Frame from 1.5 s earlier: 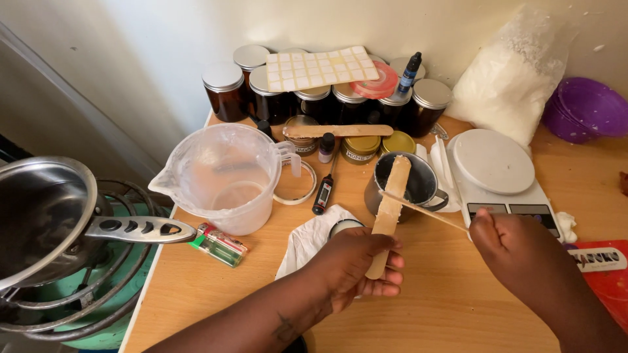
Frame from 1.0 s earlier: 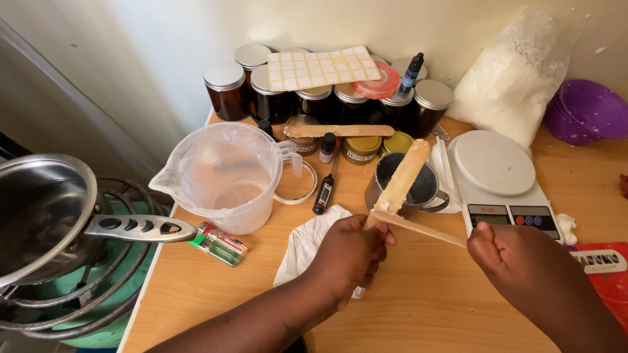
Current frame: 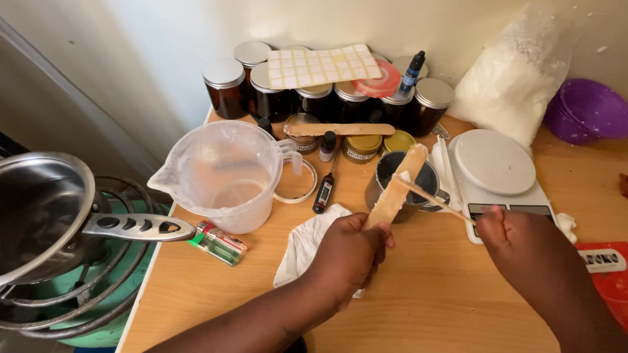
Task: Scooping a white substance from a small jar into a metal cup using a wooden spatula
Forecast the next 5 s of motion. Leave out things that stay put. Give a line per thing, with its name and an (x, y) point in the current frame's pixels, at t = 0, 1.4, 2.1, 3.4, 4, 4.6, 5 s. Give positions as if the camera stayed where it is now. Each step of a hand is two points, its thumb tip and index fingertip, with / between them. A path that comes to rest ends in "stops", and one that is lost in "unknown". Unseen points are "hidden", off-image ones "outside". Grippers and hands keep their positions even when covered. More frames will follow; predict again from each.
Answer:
wooden spatula: (394, 194) (401, 196) (403, 185) (409, 201) (416, 213) (404, 199) (396, 179)
wooden spatula: (444, 206) (449, 199) (428, 217) (426, 212) (467, 186) (476, 177) (408, 227)
left hand: (385, 221)/(386, 243) (384, 237)/(382, 241) (382, 231)/(383, 244) (396, 241)/(388, 259) (402, 248)/(397, 268) (375, 234)/(364, 251) (359, 237)/(360, 237)
right hand: (490, 210)/(514, 247) (494, 207)/(511, 247) (473, 221)/(496, 254) (468, 220)/(486, 256) (505, 199)/(507, 235) (513, 196)/(504, 234) (454, 236)/(465, 275)

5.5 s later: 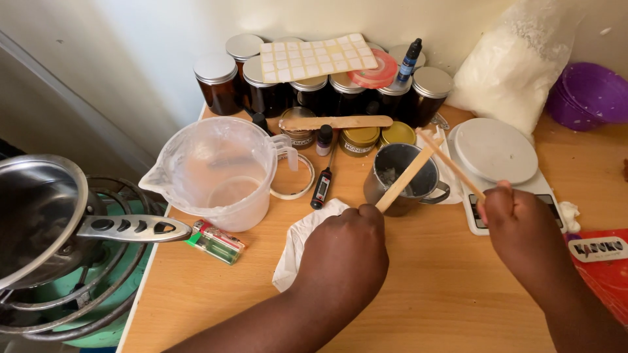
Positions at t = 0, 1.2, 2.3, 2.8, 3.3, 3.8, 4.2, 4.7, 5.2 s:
wooden spatula: (400, 184) (405, 190) (410, 204) (415, 203) (387, 169) (428, 213) (414, 200) (394, 189) (405, 196)
wooden spatula: (459, 173) (432, 190) (456, 166) (458, 167) (453, 181) (449, 183) (451, 189) (462, 188) (450, 157)
left hand: (358, 239)/(363, 238) (386, 219)/(384, 230) (384, 233)/(381, 265) (388, 236)/(386, 269) (368, 208)/(371, 241) (403, 241)/(400, 271) (388, 224)/(390, 252) (370, 211)/(373, 234) (380, 218)/(383, 246)
right hand: (500, 188)/(495, 230) (476, 201)/(461, 246) (481, 188)/(479, 211) (472, 196)/(480, 217) (480, 182)/(502, 224) (450, 205)/(495, 220) (452, 208)/(487, 223) (471, 207)/(503, 234) (472, 195)/(467, 203)

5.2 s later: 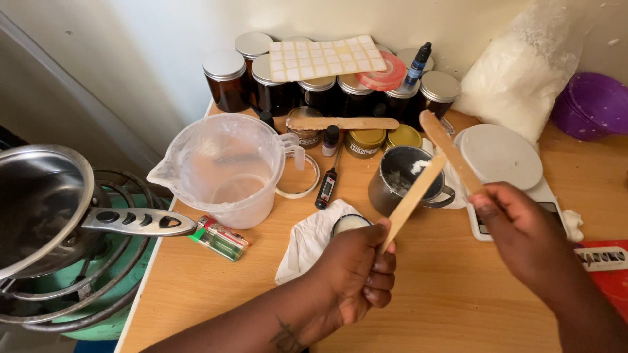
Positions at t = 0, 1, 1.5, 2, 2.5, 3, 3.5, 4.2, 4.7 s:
wooden spatula: (412, 199) (393, 187) (414, 216) (397, 186) (391, 192) (399, 200) (401, 195) (401, 186) (379, 163)
wooden spatula: (457, 162) (474, 203) (444, 165) (467, 186) (465, 185) (470, 169) (473, 166) (474, 163) (463, 195)
left hand: (386, 220)/(389, 248) (372, 209)/(372, 236) (393, 230)/(392, 262) (378, 210)/(374, 239) (371, 211)/(384, 239) (375, 219)/(385, 248) (373, 211)/(377, 251) (370, 202)/(356, 239) (349, 182)/(329, 218)
right hand: (479, 201)/(473, 209) (511, 225)/(498, 242) (460, 201)/(454, 204) (496, 215)/(492, 233) (510, 206)/(494, 215) (512, 196)/(497, 204) (510, 195)/(495, 202) (509, 189)/(490, 203) (482, 192)/(496, 218)

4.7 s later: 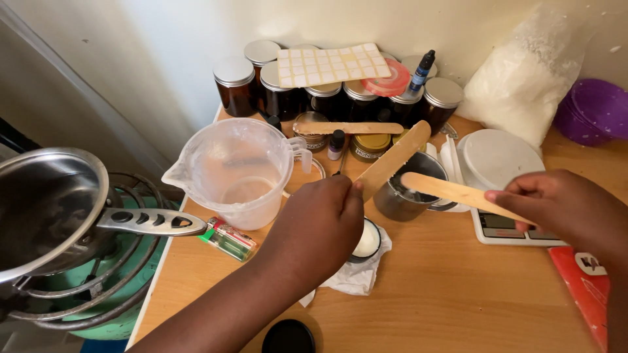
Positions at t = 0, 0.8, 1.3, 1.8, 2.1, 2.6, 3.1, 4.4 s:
wooden spatula: (388, 165) (425, 189) (472, 199) (448, 222) (461, 226) (464, 228) (459, 229) (461, 233)
wooden spatula: (469, 197) (455, 189) stops
left hand: (358, 183)/(339, 218) (450, 263)/(449, 263) (364, 264)/(343, 218) (365, 274)/(357, 222) (368, 276)/(359, 227) (368, 281)/(358, 230) (364, 281)/(356, 229) (364, 284)/(357, 230)
right hand: (487, 195)/(502, 220) (429, 238)/(412, 211) (484, 198)/(478, 182) (503, 203)/(470, 198) (515, 205)/(504, 195) (529, 207)/(518, 194) (520, 209)/(515, 198) (510, 215)/(517, 208)

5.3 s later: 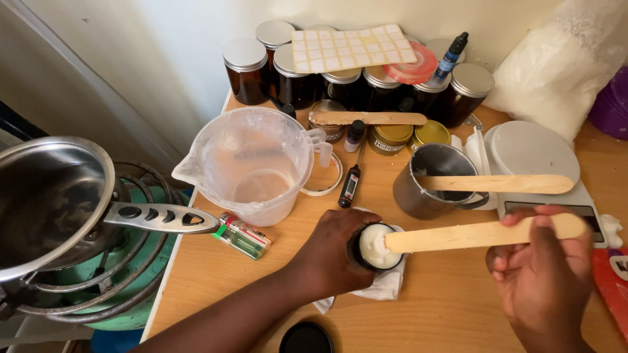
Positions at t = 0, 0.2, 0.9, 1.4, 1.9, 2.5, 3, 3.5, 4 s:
wooden spatula: (485, 234) (512, 245) (483, 236) (448, 228) (513, 241) (488, 233) (455, 228) (506, 238) (497, 237)
right hand: (539, 220)/(542, 214) (565, 234)/(580, 226) (534, 219)/(545, 215) (493, 213)/(501, 213) (572, 229)/(575, 222) (538, 219)/(549, 214) (500, 211)/(504, 211) (562, 229)/(573, 222) (550, 225)/(560, 220)

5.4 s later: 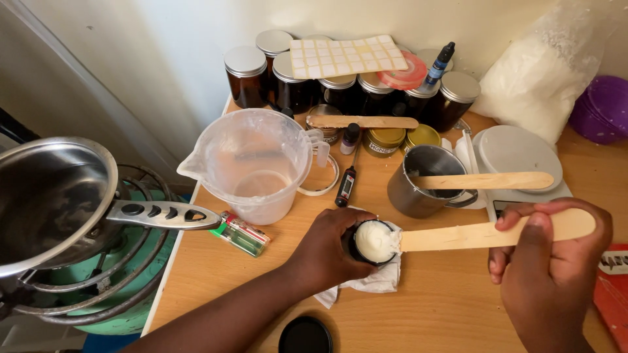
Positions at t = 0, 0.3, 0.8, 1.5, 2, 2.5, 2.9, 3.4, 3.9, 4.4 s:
wooden spatula: (493, 234) (474, 231) (442, 232) (497, 242) (478, 230) (448, 224) (495, 232) (488, 229) (449, 227) (485, 227)
left hand: (374, 269)/(377, 223) (375, 274)/(376, 221) (374, 274)/(378, 222) (368, 266)/(363, 214) (370, 258)/(370, 219) (367, 265)/(370, 219) (372, 266)/(377, 225) (371, 272)/(376, 222) (372, 273)/(376, 221) (363, 270)/(372, 216)
right hand: (540, 219)/(551, 213) (520, 215)/(528, 209) (484, 216)/(489, 213) (541, 237)/(558, 227) (522, 215)/(532, 210) (490, 208)/(493, 209) (543, 217)/(554, 212) (532, 216)/(543, 213) (490, 210)/(492, 208) (534, 209)/(538, 204)

